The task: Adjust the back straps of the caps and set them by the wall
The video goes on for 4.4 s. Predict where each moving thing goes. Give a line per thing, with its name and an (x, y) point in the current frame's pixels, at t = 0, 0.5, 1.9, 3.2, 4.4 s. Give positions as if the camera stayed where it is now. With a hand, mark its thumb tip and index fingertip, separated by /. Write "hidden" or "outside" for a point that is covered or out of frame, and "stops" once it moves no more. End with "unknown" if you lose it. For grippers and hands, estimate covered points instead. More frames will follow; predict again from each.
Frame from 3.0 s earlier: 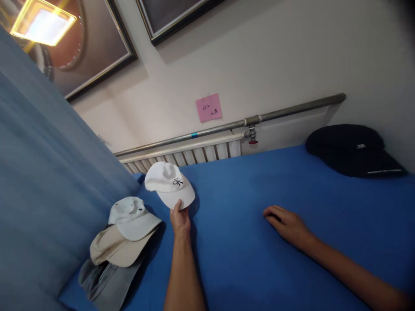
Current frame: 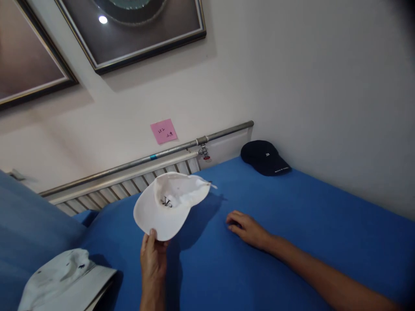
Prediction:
white baseball cap with CK logo: (169, 203) (214, 228) (230, 229) (212, 236) (211, 242)
left hand: (155, 227)/(154, 222) (176, 233)/(178, 228) (219, 266)/(220, 246) (196, 242)/(198, 241) (208, 255)/(210, 260)
right hand: (230, 227)/(227, 227) (239, 208)/(236, 203) unknown

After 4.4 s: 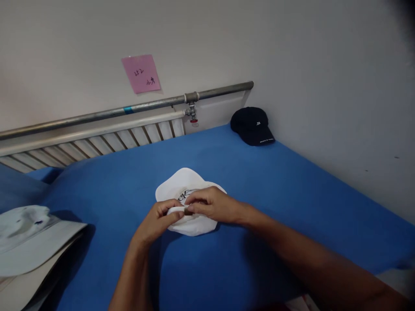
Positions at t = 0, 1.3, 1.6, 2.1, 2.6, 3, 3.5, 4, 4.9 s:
white baseball cap with CK logo: (189, 200) (190, 205) (191, 206) (192, 207) stops
left hand: (184, 211)/(186, 216) (181, 207)/(178, 205) (182, 208)/(179, 206) (185, 207)/(182, 205) (186, 207)/(183, 205) (186, 206)/(183, 202) (186, 207)/(185, 201) (187, 206)/(185, 200) (187, 203)/(184, 199)
right hand: (189, 208)/(185, 209) (193, 206)/(197, 211) (194, 209)/(197, 214) (195, 211)/(196, 214) (196, 211)/(197, 214) (195, 209)/(197, 213) (196, 209)/(197, 213) (198, 210)/(201, 211) (196, 205)/(194, 200)

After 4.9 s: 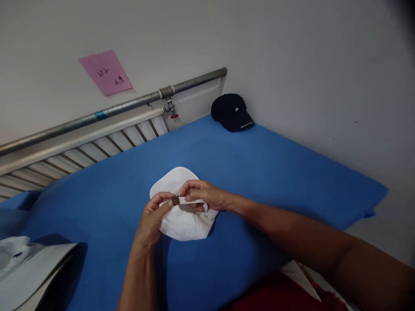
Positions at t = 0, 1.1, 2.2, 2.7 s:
left hand: (175, 200)/(172, 196) (175, 207)/(171, 202) (171, 216)/(167, 223) (173, 216)/(172, 202)
right hand: (184, 200)/(182, 195) (188, 203)/(184, 199) (184, 219)/(187, 218) (186, 205)/(191, 206)

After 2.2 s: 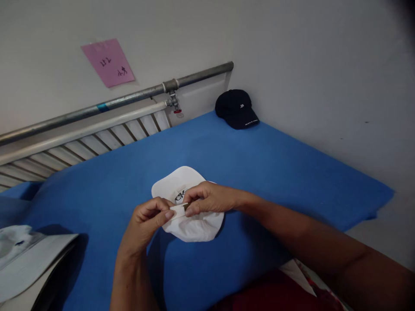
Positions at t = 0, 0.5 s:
left hand: (172, 211)/(168, 219) (174, 212)/(174, 198)
right hand: (186, 215)/(188, 214) (188, 201)/(193, 202)

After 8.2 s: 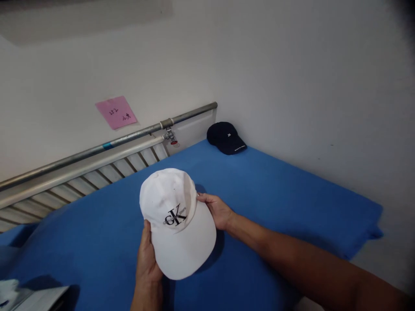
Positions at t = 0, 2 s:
white baseball cap with CK logo: (176, 220) (182, 227)
left hand: (153, 218)/(166, 210) (152, 233)/(161, 222)
right hand: (197, 200)/(192, 197) (206, 178)/(193, 185)

